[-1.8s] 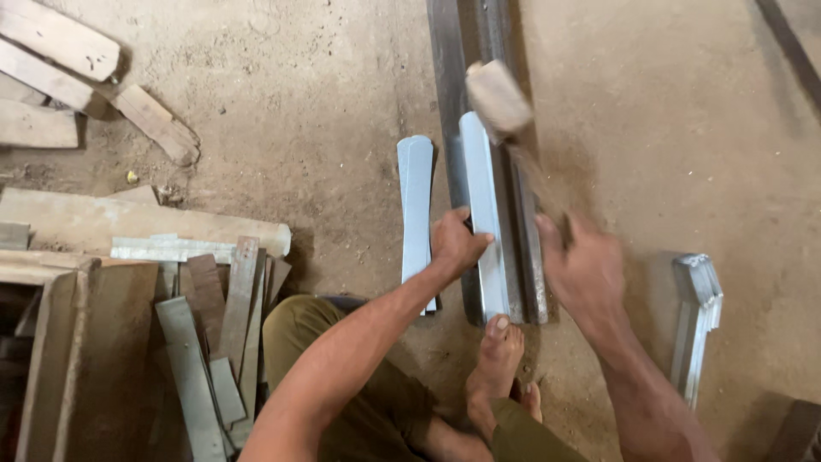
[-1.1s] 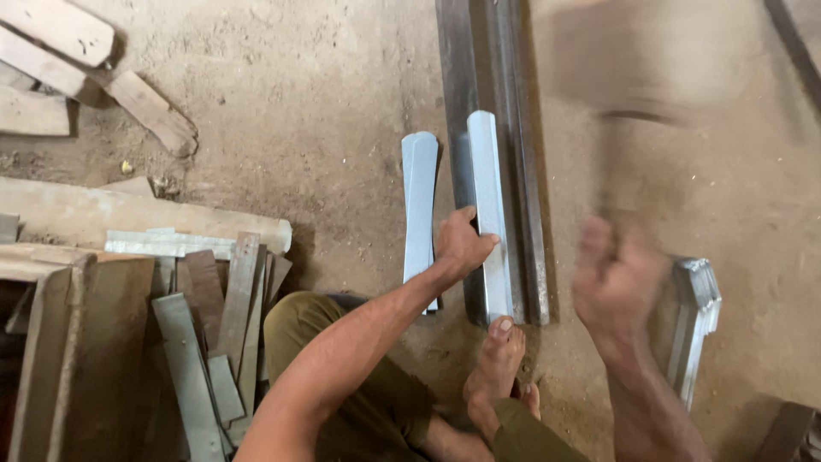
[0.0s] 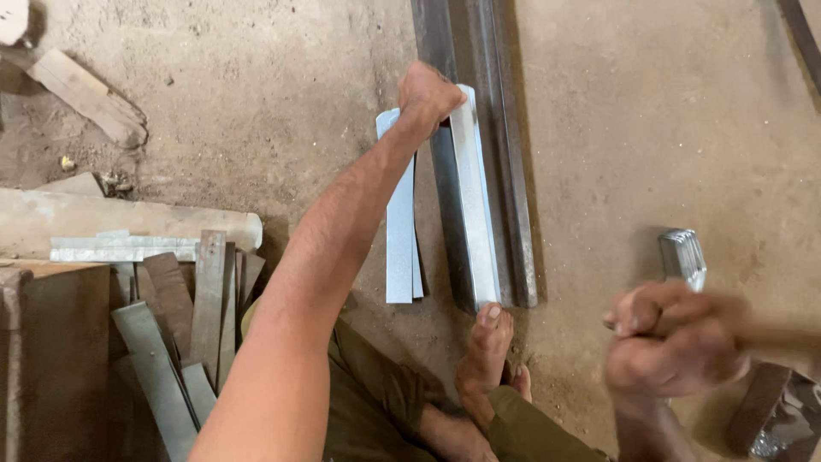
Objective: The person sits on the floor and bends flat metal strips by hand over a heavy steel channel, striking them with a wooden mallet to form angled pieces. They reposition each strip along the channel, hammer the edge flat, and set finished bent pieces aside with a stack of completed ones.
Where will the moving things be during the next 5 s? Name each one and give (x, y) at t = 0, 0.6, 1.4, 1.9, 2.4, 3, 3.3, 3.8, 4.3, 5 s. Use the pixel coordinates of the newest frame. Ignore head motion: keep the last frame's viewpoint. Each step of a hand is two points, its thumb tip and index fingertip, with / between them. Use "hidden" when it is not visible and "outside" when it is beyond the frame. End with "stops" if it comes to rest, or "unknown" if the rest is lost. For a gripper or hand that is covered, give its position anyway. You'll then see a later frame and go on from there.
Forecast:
wooden block mallet: (789, 349) (614, 309) (524, 287) (565, 301) (607, 315) (606, 328) (606, 328) (574, 318) (602, 295) (527, 209)
creased round-ended metal strips: (475, 199) (473, 198) (470, 190) (470, 178) (468, 159) (445, 268) (464, 280) (378, 249) (355, 226) (375, 225)
left hand: (457, 97)/(448, 95) (455, 97)/(447, 97) (454, 95)/(444, 94) (472, 165)/(462, 150) (473, 139)/(463, 127) (421, 252)/(434, 246) (493, 289)/(514, 268) (381, 252)/(393, 235) (430, 216)/(442, 191) (441, 218)/(460, 195)
right hand: (671, 318)/(628, 293) (664, 362)/(639, 330) (558, 358)/(572, 348) (716, 394)/(690, 387) (590, 373)/(604, 373) (473, 282)/(469, 259) (468, 253)/(466, 245) (579, 327)/(602, 319) (577, 337)/(576, 338) (541, 291)/(527, 280)

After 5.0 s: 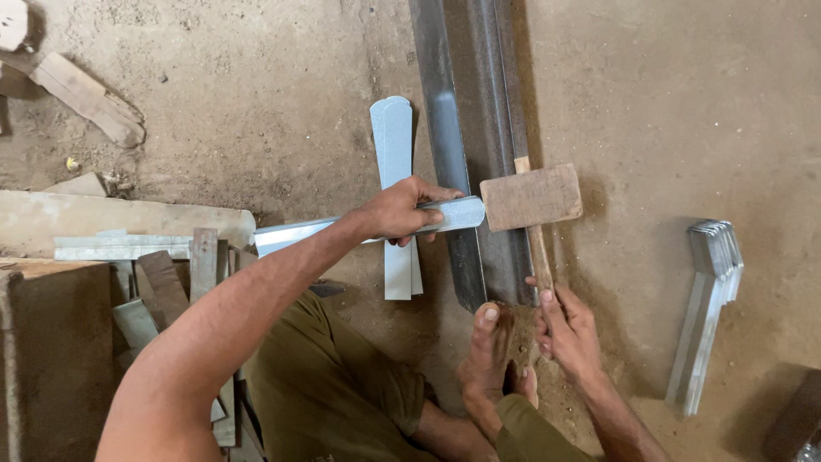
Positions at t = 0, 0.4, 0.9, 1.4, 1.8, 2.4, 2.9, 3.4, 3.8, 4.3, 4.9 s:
wooden block mallet: (532, 208) (593, 281) (670, 150) (702, 255) (575, 197) (590, 210) (590, 210) (582, 231) (494, 210) (598, 254) (601, 160)
creased round-ended metal strips: (369, 226) (371, 227) (370, 224) (372, 226) (368, 226) (422, 264) (417, 215) (419, 216) (417, 216) (415, 215) (425, 208)
left hand: (439, 218)/(461, 193) (438, 217)/(463, 193) (437, 216)/(463, 191) (438, 216)/(464, 191) (435, 216)/(462, 193) (441, 258)/(454, 250) (442, 215)/(457, 194) (447, 215)/(458, 196) stops
right hand: (550, 296)/(536, 284) (563, 318)/(571, 307) (612, 293)/(603, 288) (575, 316)/(564, 312) (566, 282)/(552, 289) (531, 242)/(526, 245) (571, 236)/(602, 217) (569, 318)/(566, 322) (531, 304)/(544, 312) (543, 302)/(549, 290) (588, 260)/(573, 289)

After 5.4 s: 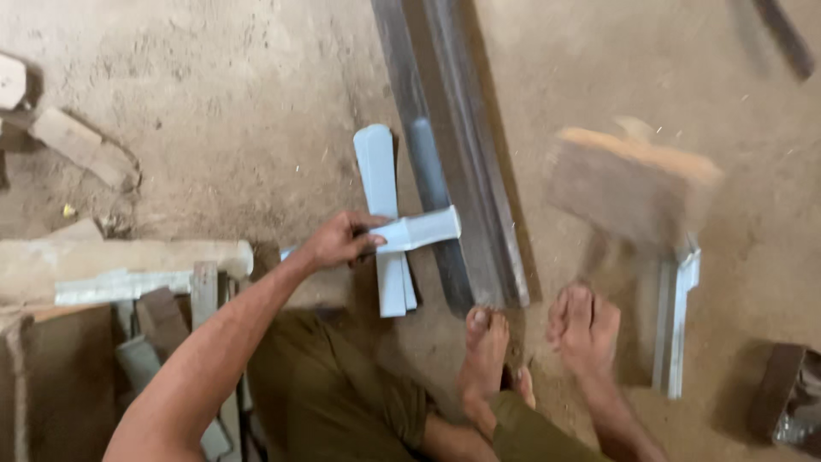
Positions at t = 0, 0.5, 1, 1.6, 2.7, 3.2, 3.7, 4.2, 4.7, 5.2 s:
wooden block mallet: (629, 199) (540, 203) (540, 203) (540, 203) (540, 203) (540, 203) (540, 203) (540, 203) (555, 212) (550, 240)
creased round-ended metal strips: (382, 239) (464, 267) (665, 308) (688, 289) hidden hidden hidden hidden hidden hidden
bunch of flat round-ended metal strips: (385, 216) (385, 216) (378, 222) (386, 202) (414, 238) (418, 185) (428, 171) (430, 172) (419, 166) (430, 176)
left hand: (384, 240)/(394, 223) (458, 273)/(475, 264) (390, 206)/(344, 182) (397, 195)/(371, 170) (461, 264)/(428, 223) (416, 205)/(387, 171) (437, 201)/(415, 172) (445, 261)/(432, 225) (437, 259)/(428, 220) (449, 255)/(441, 224)
right hand: (562, 290)/(546, 310) (546, 289)/(555, 254) (662, 266)/(685, 259) (620, 254)/(671, 220) (454, 304)/(443, 283) (476, 272)/(483, 256) (467, 266)/(466, 265) (476, 264)/(477, 263) (580, 304)/(582, 310) (639, 394)/(626, 386)

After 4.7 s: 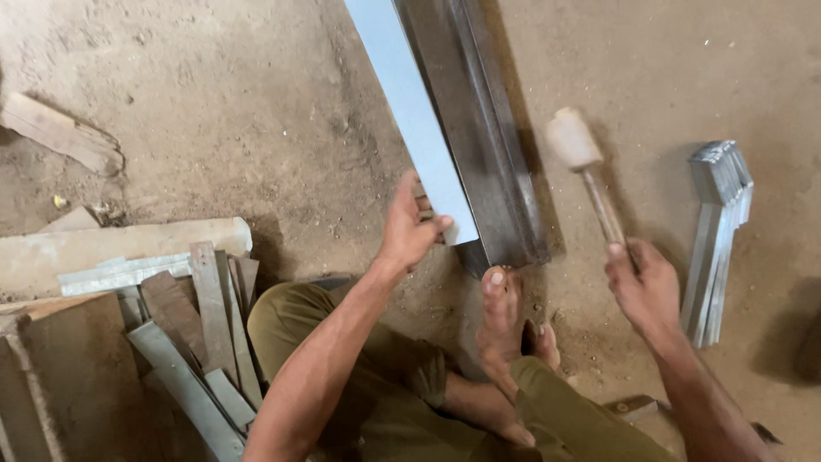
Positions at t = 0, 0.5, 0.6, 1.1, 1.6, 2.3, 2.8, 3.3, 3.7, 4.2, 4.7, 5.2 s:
wooden block mallet: (579, 151) (573, 185) (572, 192) (566, 230) (586, 187) (483, 39) outside (552, 59) (705, 32) (578, 164) (706, 286) (793, 328)
bunch of flat round-ended metal strips: (416, 113) (428, 123) (430, 124) (430, 123) (448, 158) stops
left hand: (445, 218)/(432, 175) (457, 213)/(445, 178) (459, 212)/(448, 176) (461, 227)/(451, 187) (449, 163)/(425, 135) (417, 63)/(405, 65) (415, 57)/(410, 72) (418, 58)/(411, 68) (418, 57)/(409, 66) (416, 60)/(405, 69) (415, 69)/(408, 79) (414, 61)/(404, 76)
right hand: (610, 254)/(612, 260) (682, 355)/(666, 347) (694, 360)/(673, 347) (581, 303)/(583, 308) (561, 239)/(565, 242) (520, 114)/(508, 143) (578, 83)/(566, 109) (578, 145)/(561, 160) (615, 195)/(594, 206) (605, 248)/(596, 262) (657, 295)/(643, 306) (663, 311)/(611, 308)

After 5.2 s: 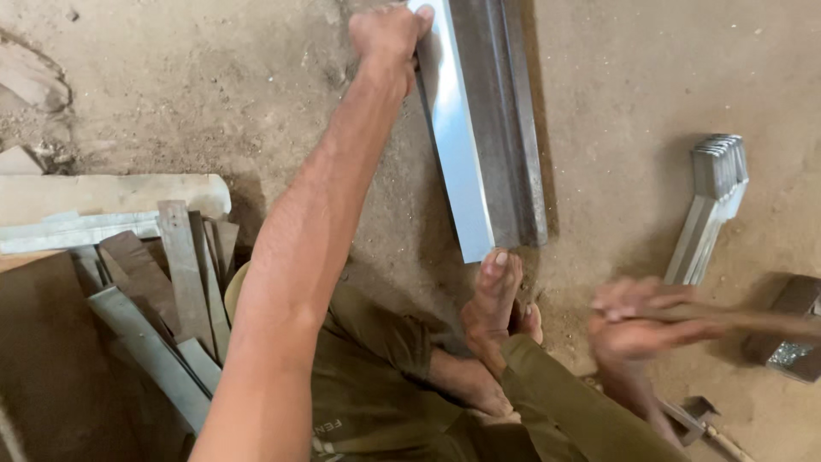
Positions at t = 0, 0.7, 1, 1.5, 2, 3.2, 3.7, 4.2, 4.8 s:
wooden block mallet: (770, 323) (673, 88) (766, 78) outside outside (600, 95) (686, 64) (618, 185) (601, 178)
bunch of flat round-ended metal strips: (454, 128) (453, 126) (453, 127) (454, 128) (454, 129) (447, 124) (437, 73) (442, 84) (439, 66)
left hand: (425, 6)/(413, 23) (429, 3)/(412, 29) (424, 12)/(417, 24) (429, 6)/(417, 17) (425, 4)/(418, 15) (470, 186)/(459, 164) (459, 150)/(450, 138) (460, 148)/(452, 140) (460, 148)/(453, 127)
right hand: (651, 298)/(598, 291) (630, 210)/(588, 223) (622, 189)/(579, 207) (595, 130)/(563, 156) (576, 101)/(557, 129) (595, 184)/(579, 214) (600, 204)/(576, 213) (580, 252)/(574, 257) (569, 253)/(597, 242)

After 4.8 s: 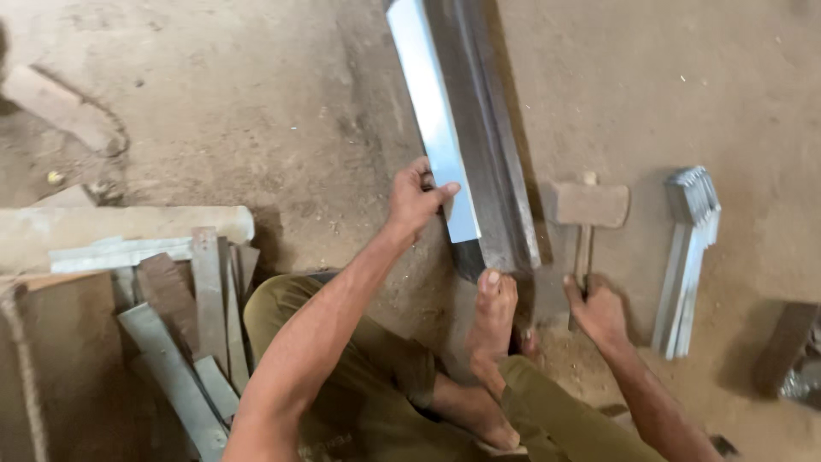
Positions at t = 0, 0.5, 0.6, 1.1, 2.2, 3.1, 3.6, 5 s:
wooden block mallet: (588, 213) hidden hidden hidden (604, 215) (574, 206) (567, 170) (764, 24)
bunch of flat round-ended metal strips: (436, 118) (636, 143) (660, 197) (528, 128) (438, 134) (438, 139) (449, 171) (450, 175)
left hand: (456, 185)/(450, 167) (621, 193)/(589, 199) (534, 214)/(513, 185) (473, 204)/(473, 187) (456, 205)/(448, 183) (462, 222)/(453, 204) (447, 153)/(427, 132) (426, 59)/(421, 70)
right hand: (565, 284)/(591, 273) (519, 207)/(559, 167) (533, 211)/(577, 188) (516, 164)/(536, 154) (584, 292)/(593, 292) (572, 286)/(573, 299) (564, 229)/(555, 238) (600, 164)/(582, 166)

